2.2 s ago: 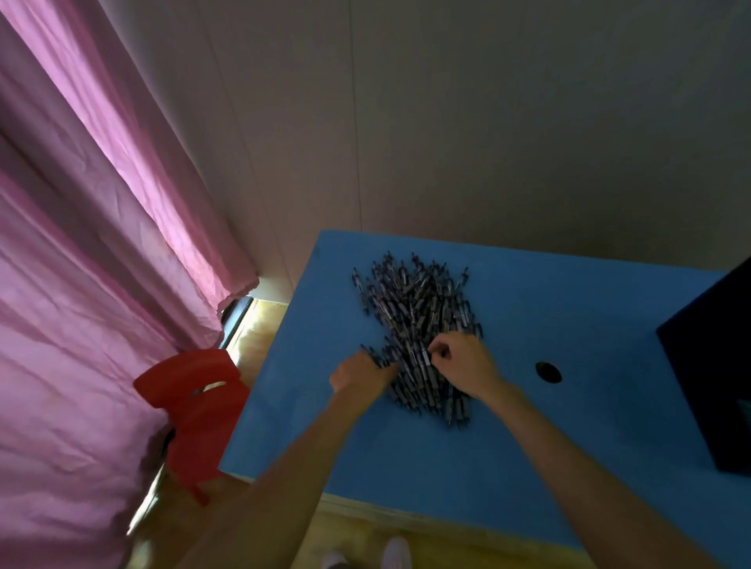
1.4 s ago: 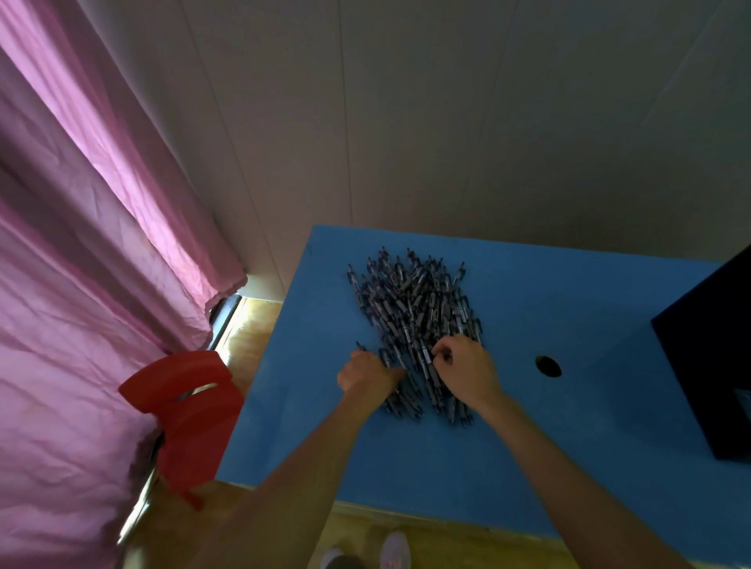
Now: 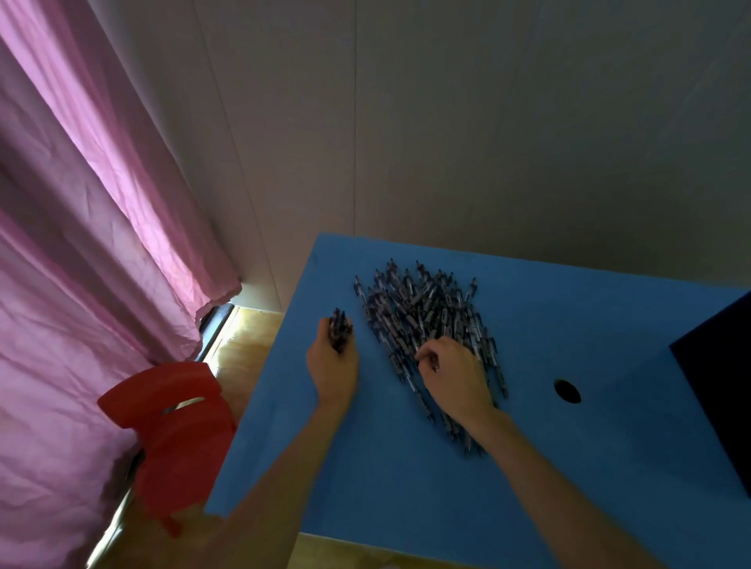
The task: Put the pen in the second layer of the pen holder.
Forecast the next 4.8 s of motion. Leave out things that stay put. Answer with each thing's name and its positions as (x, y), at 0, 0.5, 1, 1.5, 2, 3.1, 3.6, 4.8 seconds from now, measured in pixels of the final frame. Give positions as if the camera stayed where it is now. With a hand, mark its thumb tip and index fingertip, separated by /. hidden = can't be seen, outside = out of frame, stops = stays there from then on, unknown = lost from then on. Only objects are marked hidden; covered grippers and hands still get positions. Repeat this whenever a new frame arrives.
bunch of black pens: (339, 331) (337, 330) (334, 336) (357, 312) (450, 293) outside outside outside
left hand: (348, 322)/(344, 338) (356, 318)/(335, 347) (350, 326)/(328, 353) (361, 336)/(348, 333) (452, 318)/(436, 314) outside outside outside
right hand: (426, 357)/(418, 358) (426, 337)/(417, 338) (421, 344)/(412, 345) (429, 327)/(420, 327) (534, 338)/(527, 344) outside outside outside

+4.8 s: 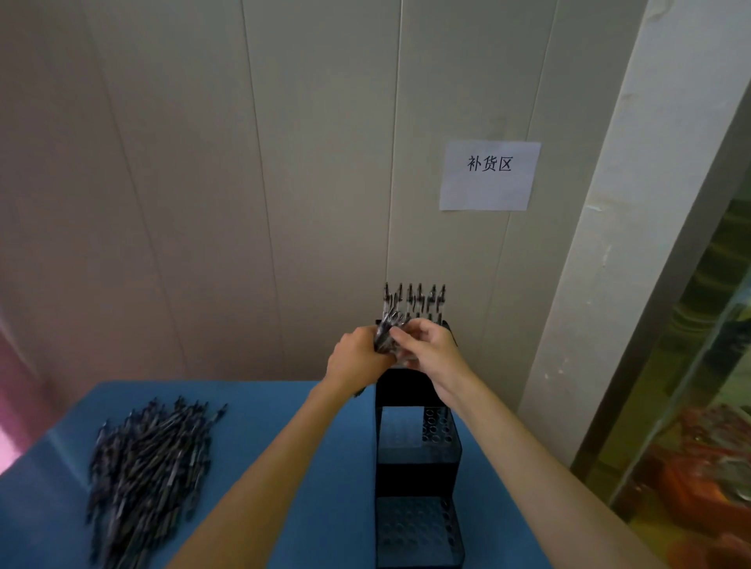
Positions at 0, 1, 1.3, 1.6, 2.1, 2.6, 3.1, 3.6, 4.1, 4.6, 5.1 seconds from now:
bunch of black pens: (383, 334) (357, 308) (357, 307) (353, 309) (361, 309) (362, 309) (352, 305) (356, 306) (372, 306) (379, 305) (367, 317)
black gel pen: (395, 326) (400, 288) (390, 298) (385, 311) hidden hidden hidden hidden hidden hidden hidden
black gel pen: hidden hidden hidden hidden (372, 304) (390, 294) (407, 287) (390, 312) hidden hidden hidden
black gel pen: hidden hidden hidden hidden hidden hidden hidden hidden (382, 303) (395, 300) (430, 288)
left hand: (394, 352)/(388, 352) (368, 313)/(354, 331) (367, 312)/(355, 329) (362, 317)/(352, 331) (377, 319)/(368, 330) (375, 322)/(367, 331) (361, 321)/(348, 327) (365, 324)/(354, 329) (388, 322)/(378, 334) (393, 323)/(377, 334) (377, 337)/(361, 345)
right hand: (391, 331)/(395, 335) (401, 275)/(404, 275) (390, 286)/(393, 282) (380, 308)/(385, 306) (377, 293)/(377, 299) (406, 281)/(404, 284) (407, 279)/(408, 274) (396, 312)/(399, 315) (382, 311)/(377, 309) (405, 296)/(410, 285) (440, 279)/(440, 272)

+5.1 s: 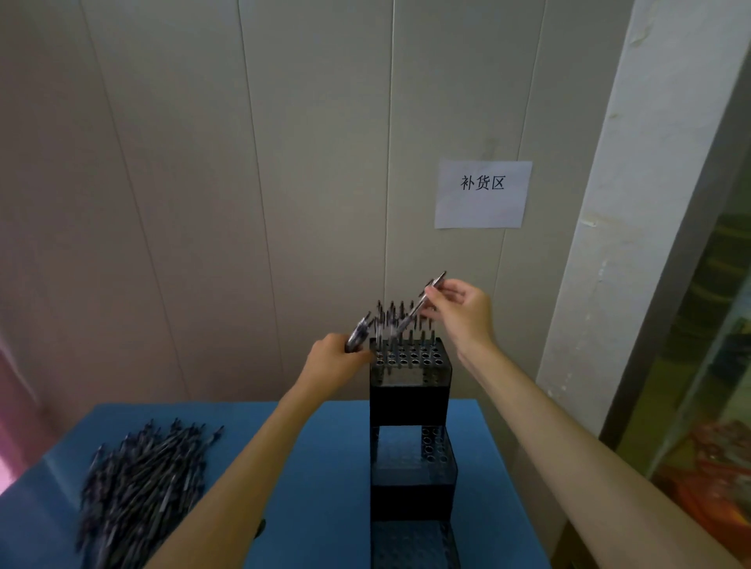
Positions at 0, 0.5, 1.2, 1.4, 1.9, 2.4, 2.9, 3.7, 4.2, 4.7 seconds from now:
bunch of black pens: (358, 334) (346, 335) (355, 328) (370, 327) (366, 325) (365, 316) (366, 323) hidden hidden hidden
black gel pen: (420, 304) (403, 310) (395, 327) hidden hidden hidden hidden hidden hidden hidden
black gel pen: hidden hidden hidden hidden (414, 305) (416, 310) (411, 328) hidden hidden hidden
black gel pen: hidden hidden hidden hidden hidden hidden hidden (405, 318) (441, 300) (427, 314)
left hand: (369, 354)/(352, 363) (355, 357)/(339, 362) (363, 348)/(349, 352) (379, 344)/(370, 355) (375, 345)/(362, 350) (369, 334)/(356, 339) (371, 338)/(358, 346) (394, 344)/(386, 351) (373, 345)/(369, 348) (365, 345)/(364, 346)
right hand: (429, 295)/(429, 288) (401, 305)/(402, 299) (399, 321)/(401, 325) (376, 334)/(372, 327) (429, 293)/(426, 293) (416, 306)/(416, 301) (409, 328)/(413, 328) (411, 314)/(405, 315) (444, 294)/(441, 292) (427, 303)/(427, 303)

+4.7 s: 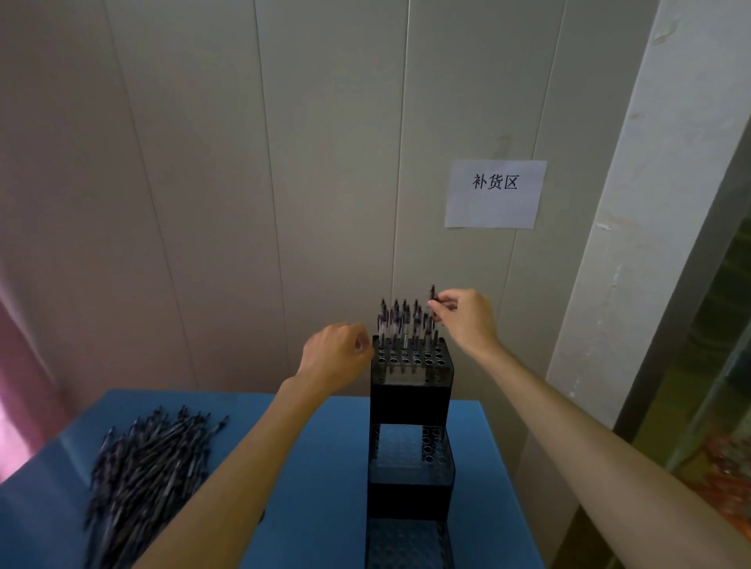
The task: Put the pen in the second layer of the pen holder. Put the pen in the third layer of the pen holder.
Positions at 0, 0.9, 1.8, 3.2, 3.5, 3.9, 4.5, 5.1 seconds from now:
bunch of black pens: hidden hidden hidden hidden hidden (79, 458) (77, 489) (55, 504)
left hand: (367, 343)/(366, 344) (362, 354)/(361, 337) (62, 479)/(74, 446) (55, 474)/(36, 485) (93, 456)/(68, 473) (89, 474)/(59, 487) (97, 489)/(66, 501) (71, 500)/(50, 514)
right hand: (432, 303)/(431, 303) (406, 349)/(403, 349) (154, 452)/(160, 436) (102, 480)/(108, 477) (108, 475)/(111, 470) (117, 474)/(120, 470) stops

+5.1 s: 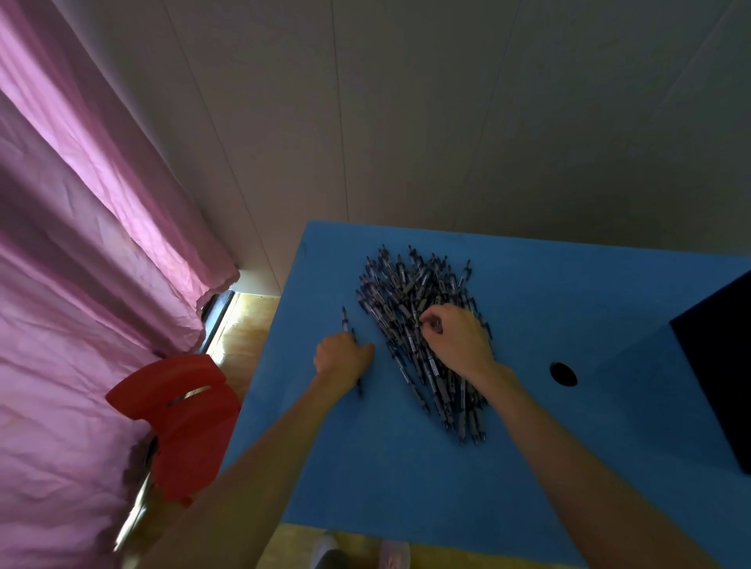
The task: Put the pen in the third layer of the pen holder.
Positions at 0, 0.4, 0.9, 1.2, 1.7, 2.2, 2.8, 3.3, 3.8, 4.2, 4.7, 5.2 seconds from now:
bunch of black pens: (351, 346) (380, 349) (355, 309) (365, 307) (334, 296) (329, 292) (330, 306) (321, 316) (308, 303) (373, 283) (595, 336) outside
left hand: (363, 343)/(354, 357) (405, 365)/(380, 367) (364, 308)/(352, 319) (385, 314)/(365, 328) (344, 306)/(338, 316) (346, 290)/(330, 310) (336, 303)/(336, 313) (326, 315)/(326, 316) (320, 306)/(319, 327) (381, 300)/(364, 321) (578, 367)/(556, 360) outside
right hand: (427, 323)/(421, 319) (424, 328)/(418, 325) (433, 330)/(425, 328) (438, 326)/(429, 325) (428, 325)/(421, 322) (404, 314)/(399, 308) (405, 324)/(397, 317) (409, 327)/(401, 320) (413, 322)/(404, 315) (444, 331)/(438, 323) (656, 410)/(648, 397) outside

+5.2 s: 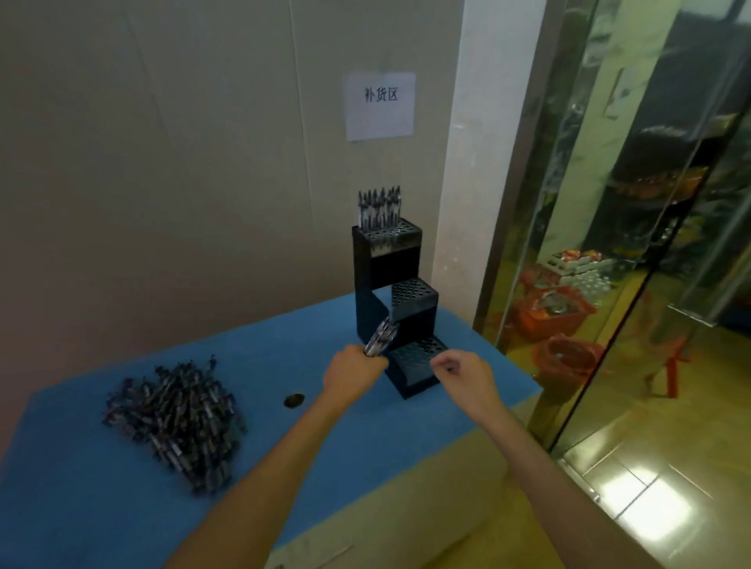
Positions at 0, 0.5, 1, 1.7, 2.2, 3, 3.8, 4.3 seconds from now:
bunch of black pens: (380, 338) (430, 290) (407, 245) (386, 214) (367, 211) (356, 214) (358, 214) (341, 215)
black gel pen: hidden hidden hidden (426, 185) (410, 188) (405, 206) hidden hidden
black gel pen: hidden hidden hidden hidden hidden hidden (370, 206) (381, 192)
left hand: (383, 364)/(373, 369) (440, 315)/(430, 319) (423, 262)/(417, 269) (399, 221)/(393, 233) (377, 225)/(371, 232) (365, 227)/(363, 229) (370, 228)/(366, 234) (353, 228)/(346, 236)
right hand: (435, 368)/(430, 367) (456, 298)/(450, 299) (417, 250)/(412, 250) (429, 181)/(430, 182) (408, 186)/(410, 185) (404, 208)/(412, 221) (375, 200)/(374, 204) (381, 187)/(380, 185)

